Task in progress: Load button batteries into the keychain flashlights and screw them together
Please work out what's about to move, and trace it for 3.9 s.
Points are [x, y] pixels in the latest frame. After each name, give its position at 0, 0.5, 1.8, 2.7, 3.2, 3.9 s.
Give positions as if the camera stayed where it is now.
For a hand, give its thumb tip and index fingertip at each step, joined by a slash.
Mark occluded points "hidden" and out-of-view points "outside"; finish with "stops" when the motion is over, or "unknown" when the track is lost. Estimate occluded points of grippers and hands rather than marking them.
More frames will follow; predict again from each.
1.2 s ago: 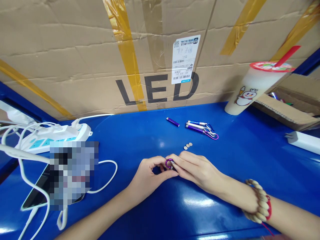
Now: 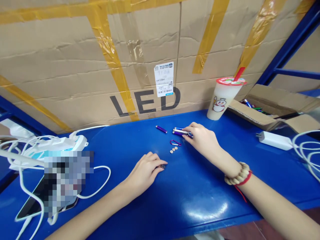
purple flashlight body: [161, 129] [164, 131] [158, 151] [165, 149] stops
purple keychain flashlight: [178, 133] [181, 134] [167, 153] [148, 164] [142, 165] [144, 170]
purple carabiner clip: hidden hidden [175, 154] [157, 168] [159, 159] [160, 166]
silver flashlight end cap: [163, 166] [175, 156] stops
left hand: [163, 166]/[168, 165] [161, 134]/[166, 128] [157, 151]/[160, 153] [152, 162]/[157, 165] [153, 164]/[154, 161] [157, 167]/[160, 168]
right hand: [185, 134]/[183, 132] [187, 137]/[186, 134] [165, 156]/[161, 147] [156, 166]/[155, 169] [160, 158]/[159, 155] [156, 162]/[154, 161]

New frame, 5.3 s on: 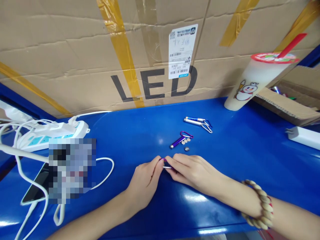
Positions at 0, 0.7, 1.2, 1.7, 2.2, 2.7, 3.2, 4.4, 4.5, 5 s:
purple keychain flashlight: [161, 165] [161, 165] [165, 167] [168, 171] [162, 174] [166, 170] [162, 162] [160, 168] [160, 168] [161, 161]
purple carabiner clip: [167, 165] [168, 165] [167, 158] [168, 159] [170, 157] [170, 156] [175, 142] hidden hidden [177, 153]
left hand: [161, 160]/[158, 173] [162, 163]/[161, 177] [167, 167]/[168, 176] [174, 174]/[172, 181] [173, 171]/[174, 176] [176, 172]/[173, 182] [168, 161]/[167, 171] [171, 164]/[166, 182] [172, 164]/[166, 180] [163, 161]/[169, 157]
right hand: [169, 169]/[166, 162] [168, 168]/[164, 162] [173, 161]/[167, 154] [174, 163]/[164, 154] [176, 159]/[164, 152] [175, 159]/[163, 152] [180, 143]/[172, 141] [170, 157]/[167, 159] [172, 156]/[167, 158] [178, 150]/[173, 153]

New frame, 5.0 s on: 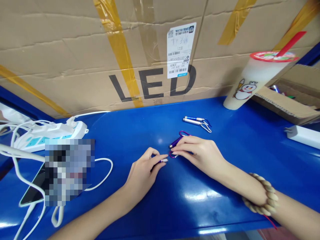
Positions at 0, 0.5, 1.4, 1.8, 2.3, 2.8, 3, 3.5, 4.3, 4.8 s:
purple keychain flashlight: [160, 161] [160, 156] [155, 155] [154, 161] [158, 166] [159, 161] [159, 162] [156, 162] stops
silver keychain flashlight: [191, 121] [191, 121] [191, 121] [191, 121] [191, 121] [191, 121] [191, 121] [191, 121] [189, 122] [180, 133]
silver carabiner clip: [206, 127] [206, 127] hidden hidden hidden hidden hidden hidden hidden [194, 134]
left hand: [162, 161]/[168, 157] [159, 157]/[167, 153] [156, 155]/[163, 151] [160, 158]/[165, 150] [164, 164]/[172, 152] [163, 161]/[170, 156] [163, 161]/[171, 156] [160, 158]/[164, 149] [155, 158]/[161, 153] [154, 159]/[161, 155]
right hand: [177, 150]/[172, 153] [183, 139]/[179, 139] [188, 140]/[186, 143] [186, 139]/[185, 139] [186, 137]/[182, 134] [186, 137]/[182, 135] [186, 137]/[182, 136] [203, 125]/[199, 121] [199, 130]/[197, 125] [192, 133]/[189, 132]

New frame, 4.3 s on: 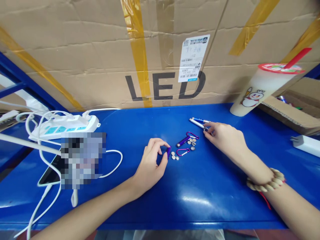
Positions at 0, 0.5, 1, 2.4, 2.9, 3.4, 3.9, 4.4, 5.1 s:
silver keychain flashlight: [197, 123] [188, 133] [175, 148] [164, 158] [165, 158] [166, 161] [168, 162] [173, 163] [166, 158]
silver carabiner clip: hidden [202, 135] hidden [176, 153] [175, 157] [177, 161] [177, 160] [180, 147] [197, 132]
silver flashlight end cap: hidden hidden hidden hidden hidden hidden hidden [181, 157] [172, 149]
left hand: [164, 153]/[170, 149] [163, 154]/[170, 151] [176, 159]/[173, 142] [171, 154]/[169, 164] [168, 152]/[161, 165] [169, 156]/[163, 168] [170, 158]/[166, 171] [177, 165]/[178, 170] [172, 156]/[171, 164]
right hand: [206, 132]/[204, 127] [199, 133]/[196, 133] [186, 142]/[180, 136] [181, 155]/[173, 150] [178, 163]/[169, 152] [176, 167]/[169, 161] [178, 162]/[175, 164] [184, 152]/[178, 146] [197, 135]/[196, 132]

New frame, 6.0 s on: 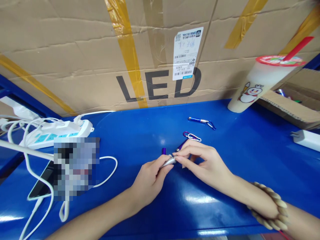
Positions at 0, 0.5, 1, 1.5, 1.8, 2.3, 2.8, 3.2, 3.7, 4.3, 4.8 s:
silver keychain flashlight: [168, 162] [168, 162] [164, 157] [161, 158] [160, 159] [158, 147] [158, 145] [165, 150] [157, 147] [152, 142] [159, 149]
silver flashlight end cap: [174, 159] [176, 158] [178, 150] [176, 150] [177, 149] [179, 145] hidden hidden hidden hidden [179, 147]
left hand: [171, 164]/[176, 163] [171, 165]/[173, 165] [166, 159]/[168, 156] [165, 160]/[169, 153] [165, 159]/[168, 153] [157, 150]/[163, 143] [153, 152]/[160, 143] [160, 153]/[169, 146] [156, 148]/[161, 141] [151, 144]/[155, 136] [155, 150]/[159, 144]
right hand: [177, 156]/[174, 159] [183, 154]/[176, 155] [184, 152]/[177, 148] [182, 152]/[176, 149] [182, 151]/[177, 148] [184, 146]/[178, 144] [191, 136]/[185, 134] [184, 143]/[177, 141] [178, 153]/[169, 146] [177, 158]/[170, 149] [195, 129]/[192, 119]

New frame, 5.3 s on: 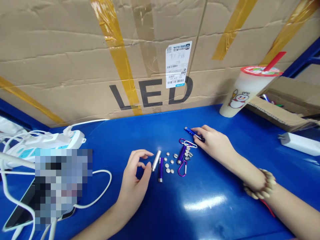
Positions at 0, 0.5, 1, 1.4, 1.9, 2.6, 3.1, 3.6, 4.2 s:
blue keychain flashlight: [193, 133] [188, 128] [167, 172] [163, 169] [158, 163] [158, 180] [151, 178] [155, 181] [155, 183]
left hand: [148, 161]/[152, 156] [153, 164]/[155, 157] [164, 173]/[170, 176] [156, 164]/[165, 166] [149, 157]/[158, 156] [168, 177]/[167, 175] [165, 172]/[165, 176] [163, 176]/[163, 184] [164, 179]/[166, 180]
right hand: [196, 135]/[192, 130] [194, 133]/[189, 125] [175, 176]/[165, 166] [180, 172]/[171, 161] [181, 167]/[173, 159] [183, 167]/[171, 166] [178, 176]/[164, 171] [172, 182]/[163, 165] [172, 179]/[166, 171]

